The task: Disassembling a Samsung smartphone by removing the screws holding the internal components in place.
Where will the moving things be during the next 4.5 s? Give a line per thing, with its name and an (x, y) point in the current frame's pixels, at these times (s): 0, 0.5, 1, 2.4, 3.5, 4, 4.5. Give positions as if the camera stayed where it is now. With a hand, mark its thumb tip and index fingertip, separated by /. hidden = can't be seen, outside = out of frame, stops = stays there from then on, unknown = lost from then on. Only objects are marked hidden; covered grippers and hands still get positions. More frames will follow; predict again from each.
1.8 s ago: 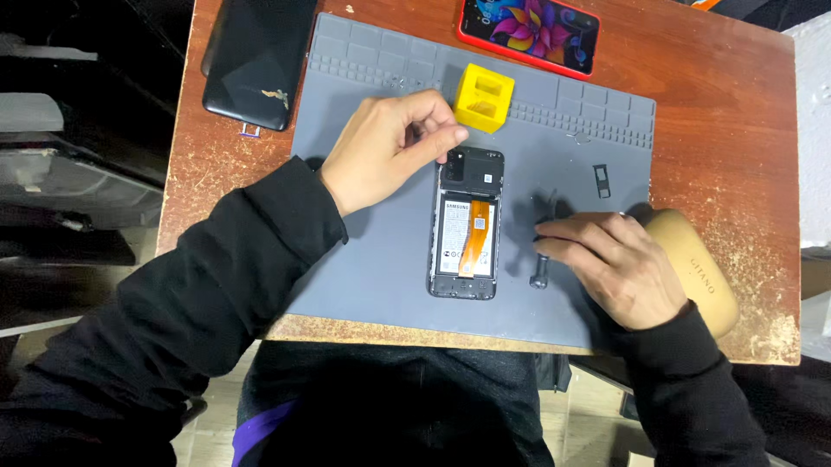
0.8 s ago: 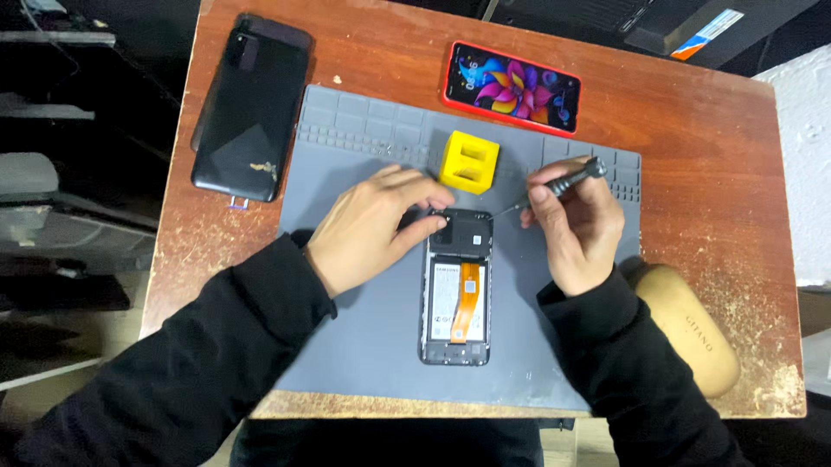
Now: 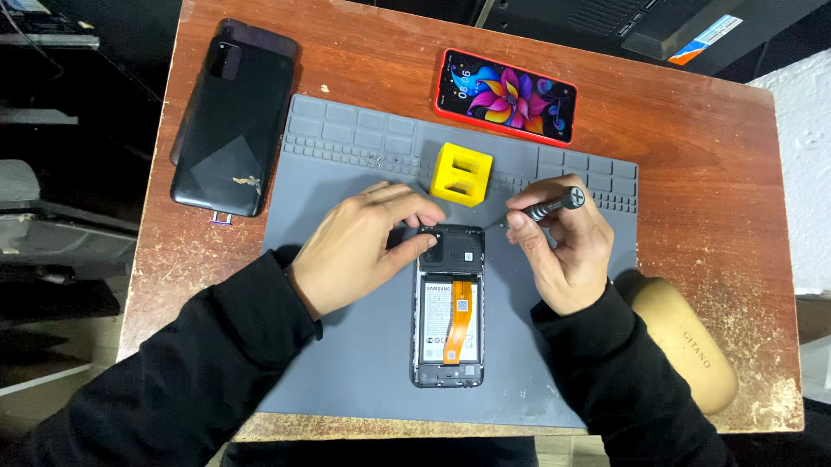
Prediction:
right hand: (521, 209)/(517, 202) (507, 219)/(505, 196) (509, 213)/(509, 185) (499, 222)/(505, 205) (507, 214)/(511, 191) (504, 219)/(501, 203) (512, 211)/(512, 181)

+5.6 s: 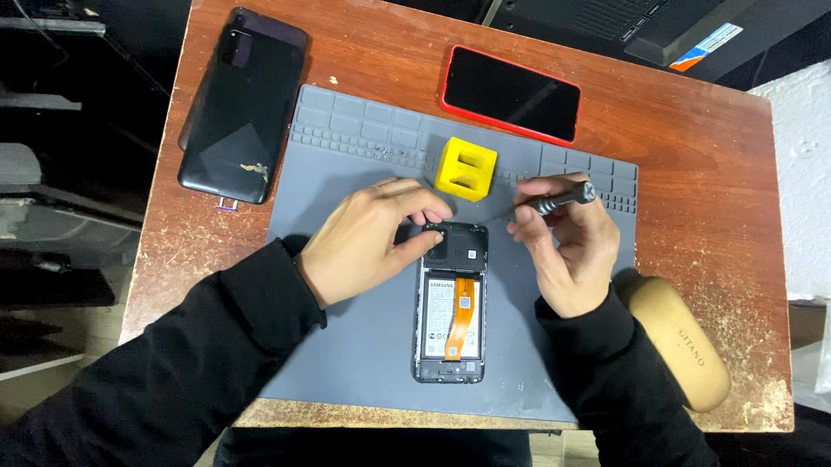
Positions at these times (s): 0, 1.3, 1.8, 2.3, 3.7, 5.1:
dark gray precision screwdriver: (547, 204) (532, 196) (531, 186) (534, 182) (505, 202) (503, 201)
yellow magnetizer block: (465, 170) (465, 170) (471, 159) stops
left hand: (435, 235)/(440, 223) (451, 209)/(449, 211) (449, 204)/(456, 198) (445, 205)/(455, 192) (445, 243)/(442, 224) (444, 242)/(443, 225)
right hand: (525, 206)/(523, 190) (520, 196)/(517, 183) (517, 186)/(513, 173) (519, 183)/(516, 169) (488, 206)/(479, 193) (485, 206)/(479, 192)

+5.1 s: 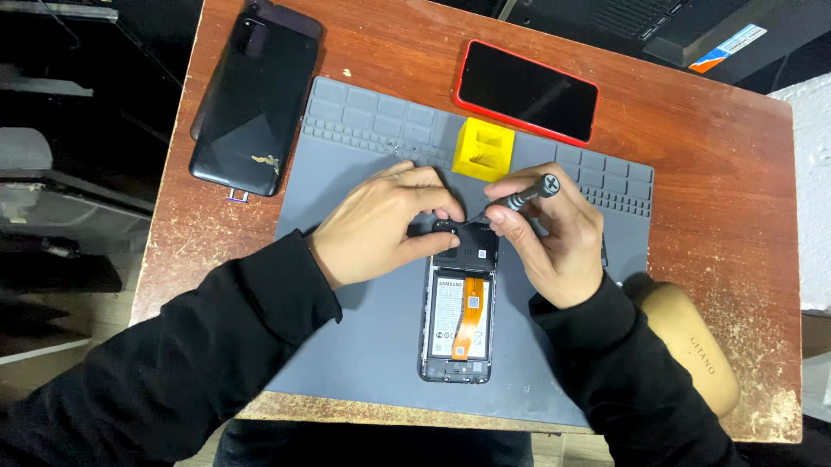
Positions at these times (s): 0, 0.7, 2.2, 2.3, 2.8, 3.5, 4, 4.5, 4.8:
right hand: (498, 204)/(493, 189) (502, 201)/(497, 186) (495, 213)/(483, 180) (497, 214)/(486, 183) (491, 213)/(489, 185) (493, 212)/(489, 185) (491, 212)/(486, 184) (500, 213)/(493, 177) (494, 210)/(492, 171)

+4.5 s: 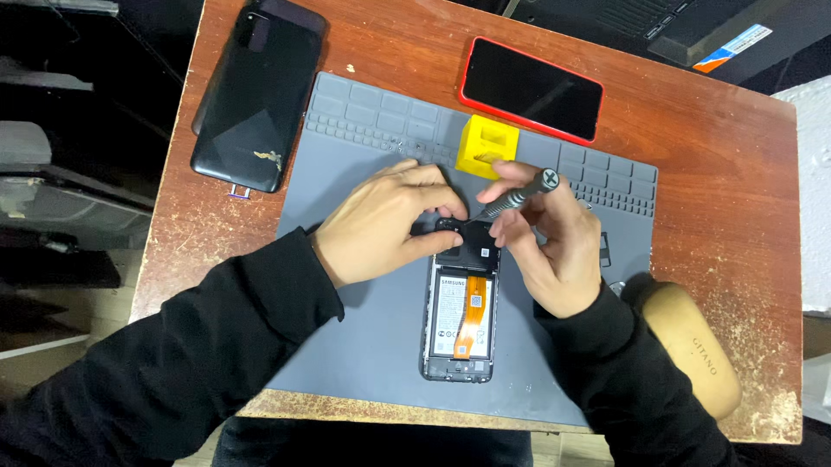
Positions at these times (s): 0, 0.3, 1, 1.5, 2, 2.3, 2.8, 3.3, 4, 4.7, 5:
dark gray precision screwdriver: (515, 197) (513, 197) (510, 207) (526, 197) (529, 196) (526, 200) (495, 203) (486, 205) (479, 193) (482, 207) (480, 213)
left hand: (457, 238)/(456, 220) (456, 238)/(454, 221) (455, 238)/(454, 220) (458, 237)/(456, 221) (468, 214)/(461, 214) (450, 205)/(454, 210) (439, 208)/(445, 210) stops
right hand: (505, 211)/(498, 175) (499, 208)/(497, 168) (494, 209)/(489, 184) (512, 203)/(507, 176) (516, 200)/(514, 175) (508, 204)/(503, 178) (484, 211)/(475, 186) (468, 211)/(457, 183) (473, 207)/(467, 170) (464, 210)/(453, 188) (459, 216)/(456, 196)

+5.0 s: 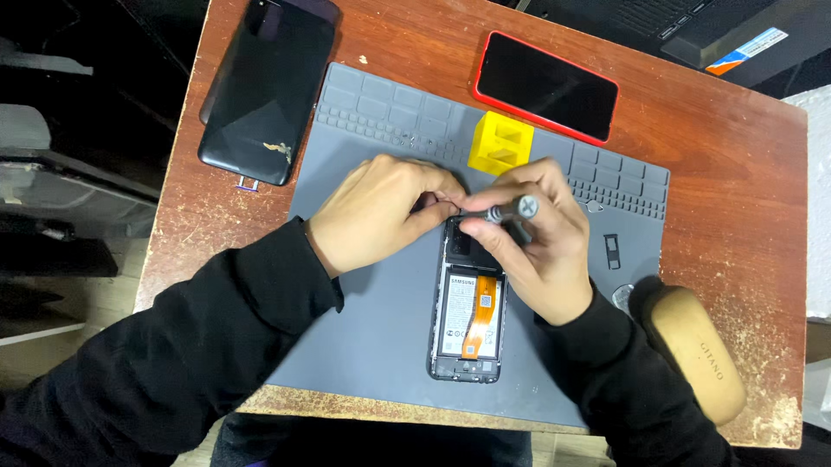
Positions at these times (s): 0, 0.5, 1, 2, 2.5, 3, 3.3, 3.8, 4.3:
dark gray precision screwdriver: (497, 213) (498, 196) (502, 199) stops
right hand: (475, 215)/(474, 194) (491, 210)/(490, 177) (487, 210)/(480, 176) (488, 210)/(486, 186) (488, 210)/(483, 186) (486, 210)/(481, 186) stops

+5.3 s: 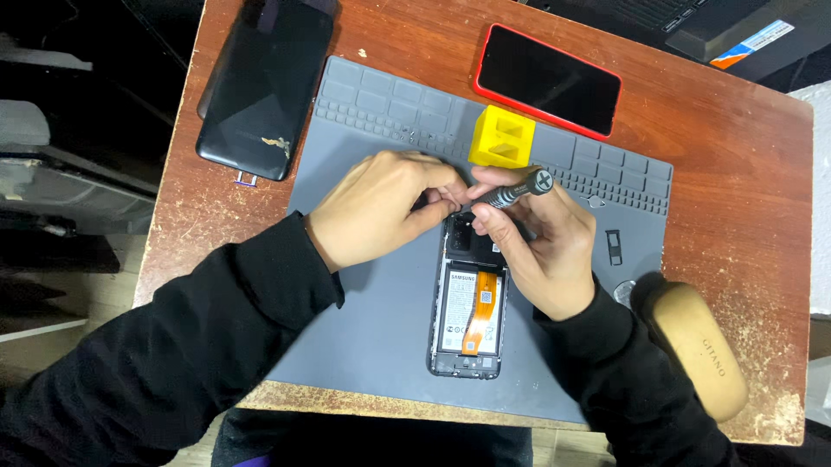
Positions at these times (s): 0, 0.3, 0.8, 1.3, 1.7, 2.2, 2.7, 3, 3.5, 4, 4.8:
dark gray precision screwdriver: (505, 195) (504, 194) (500, 204) (499, 203) (498, 203) (522, 188) (529, 187) (533, 194) (501, 212) (499, 214) (490, 218)
left hand: (447, 203)/(448, 208) (445, 202)/(446, 209) (447, 202)/(451, 208) (449, 204)/(456, 206) (448, 203)/(454, 207) (451, 201)/(458, 202) (464, 204)/(465, 202) (458, 198)/(469, 195) (441, 221)/(440, 214) stops
right hand: (483, 204)/(481, 177) (482, 204)/(480, 171) (480, 210)/(477, 181) (481, 209)/(487, 180) (484, 207)/(480, 180) (507, 195)/(503, 168) (514, 191)/(512, 167) (515, 199)/(512, 176) (486, 220)/(479, 198) (486, 220)/(479, 198) (476, 226)/(473, 203)

